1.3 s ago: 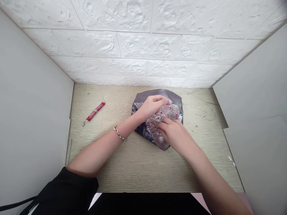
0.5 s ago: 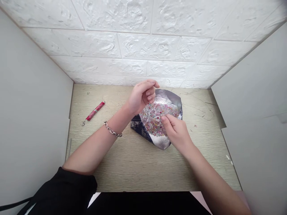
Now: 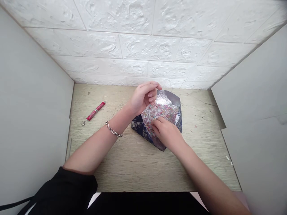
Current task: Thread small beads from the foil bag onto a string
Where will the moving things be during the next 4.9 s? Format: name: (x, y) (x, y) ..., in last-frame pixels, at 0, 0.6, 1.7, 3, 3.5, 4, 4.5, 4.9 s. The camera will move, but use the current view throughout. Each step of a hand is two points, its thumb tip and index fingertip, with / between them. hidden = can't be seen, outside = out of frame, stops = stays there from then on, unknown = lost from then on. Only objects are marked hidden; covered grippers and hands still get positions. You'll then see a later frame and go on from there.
left hand: (158, 82)/(159, 90) (160, 89)/(160, 94) (175, 112)/(173, 118) (172, 111)/(169, 118) (172, 111)/(171, 118) (175, 112)/(164, 120) (175, 111)/(170, 118) (176, 112)/(171, 117)
right hand: (154, 126)/(153, 126) (151, 126)/(152, 127) (177, 110)/(176, 110) (177, 110)/(176, 110) (176, 110)/(175, 111) (174, 112)/(172, 110) stops

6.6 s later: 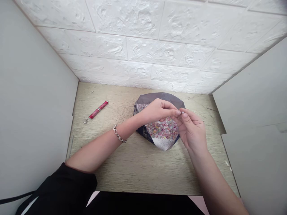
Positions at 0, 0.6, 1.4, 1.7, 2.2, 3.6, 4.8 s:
left hand: (183, 113)/(177, 118) (184, 111)/(175, 119) (184, 113)/(175, 121) (182, 117)/(175, 123) (181, 113)/(174, 118) (175, 115)/(167, 117) (174, 115)/(168, 120)
right hand: (183, 113)/(183, 110) (183, 114)/(181, 111) (176, 118)/(178, 119) (180, 118)/(181, 120) (184, 110)/(183, 109) (179, 114)/(180, 110) (179, 114)/(179, 111)

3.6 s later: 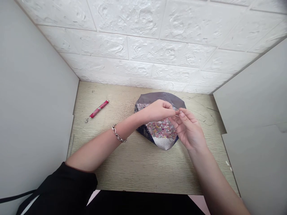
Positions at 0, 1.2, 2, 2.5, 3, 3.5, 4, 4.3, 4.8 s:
left hand: (176, 115)/(167, 116) (175, 115)/(169, 119) (173, 116)/(168, 120) (173, 115)/(169, 120) (174, 118)/(170, 122) (174, 113)/(170, 118) (180, 110)/(174, 117) (178, 112)/(177, 116) (176, 112)/(174, 116)

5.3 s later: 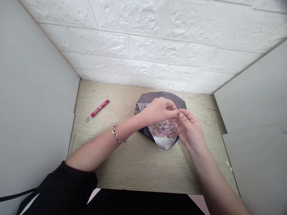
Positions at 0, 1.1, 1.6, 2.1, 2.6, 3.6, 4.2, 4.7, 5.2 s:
thin clear beading string: (179, 112) (184, 117) (181, 115) (174, 115) (180, 116) (177, 112) (183, 117) (181, 120) (186, 124)
left hand: (178, 112)/(176, 117) (174, 115)/(172, 120) (175, 116)/(171, 120) (172, 118)/(170, 121) (168, 120)/(167, 123) (187, 100)/(189, 112) (161, 95)/(156, 98) (156, 95)/(153, 94) (187, 127)/(205, 134)
right hand: (180, 114)/(180, 111) (215, 111)/(218, 109) (191, 118)/(187, 117) (179, 123)/(184, 112) (194, 117)/(191, 112) (180, 122)/(176, 115) (212, 111)/(200, 109) (211, 110)/(198, 107) (233, 112)/(198, 101)

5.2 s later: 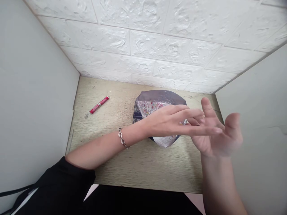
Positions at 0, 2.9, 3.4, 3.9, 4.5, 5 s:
thin clear beading string: (186, 123) (162, 106) (163, 105) (159, 102) stops
left hand: (187, 126)/(204, 134) (161, 109)/(160, 110) (163, 108)/(161, 110) (160, 103)/(159, 107) (155, 100)/(156, 104) (158, 102)/(158, 106)
right hand: (234, 112)/(199, 99) (207, 71)/(194, 71) (172, 110)/(164, 112) (168, 109)/(159, 110) (173, 109)/(166, 106) (164, 113)/(163, 113)

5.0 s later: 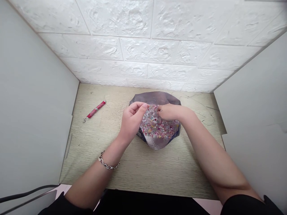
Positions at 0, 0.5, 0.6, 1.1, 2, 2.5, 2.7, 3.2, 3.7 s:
left hand: (147, 105)/(149, 109) (147, 105)/(149, 108) (147, 105)/(149, 108) (148, 105)/(150, 109) (148, 105)/(150, 109) (148, 105)/(150, 109) (148, 106)/(150, 110) (149, 106)/(151, 110) (150, 108)/(148, 117)
right hand: (158, 115)/(159, 115) (159, 133)/(156, 116) (160, 132)/(155, 119) (163, 117)/(160, 118) (151, 129)/(145, 128) (161, 118)/(155, 120) (162, 122)/(155, 126) (159, 128)/(157, 128) (162, 110)/(167, 112)

